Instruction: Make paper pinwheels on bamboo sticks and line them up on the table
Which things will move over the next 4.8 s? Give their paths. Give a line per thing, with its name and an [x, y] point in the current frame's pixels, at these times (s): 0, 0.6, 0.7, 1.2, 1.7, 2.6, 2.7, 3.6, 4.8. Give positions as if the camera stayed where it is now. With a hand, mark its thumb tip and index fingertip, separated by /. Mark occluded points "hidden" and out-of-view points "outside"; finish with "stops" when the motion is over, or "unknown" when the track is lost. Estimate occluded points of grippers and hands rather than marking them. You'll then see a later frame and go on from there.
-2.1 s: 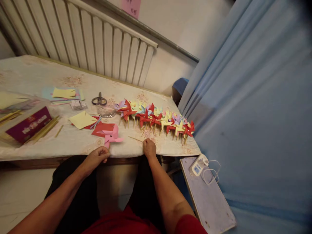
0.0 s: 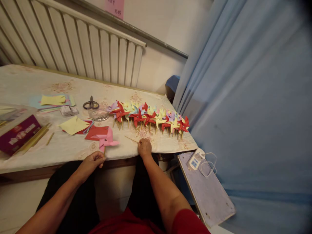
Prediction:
pink paper pinwheel on a stick: [106, 140] [107, 138] [107, 138] [105, 136] [107, 134] [102, 138] [103, 137] [116, 153] [118, 152]
thin bamboo stick: [132, 140] [129, 138] [128, 138] [121, 136] [120, 135] [117, 138] stops
left hand: [108, 157]/[103, 160] [109, 155]/[104, 158] [109, 155]/[104, 158] [108, 151]/[104, 155] [109, 150]/[106, 153] [105, 154]/[102, 156] [105, 155]/[102, 156] [116, 172]/[112, 173] [118, 162]/[113, 166]
right hand: [140, 143]/[139, 144] [138, 142]/[137, 144] [137, 142]/[136, 144] [130, 141]/[130, 143] [127, 139]/[127, 141] [127, 142]/[126, 144] [127, 142]/[126, 143] [113, 170]/[113, 170] [116, 168]/[116, 168]

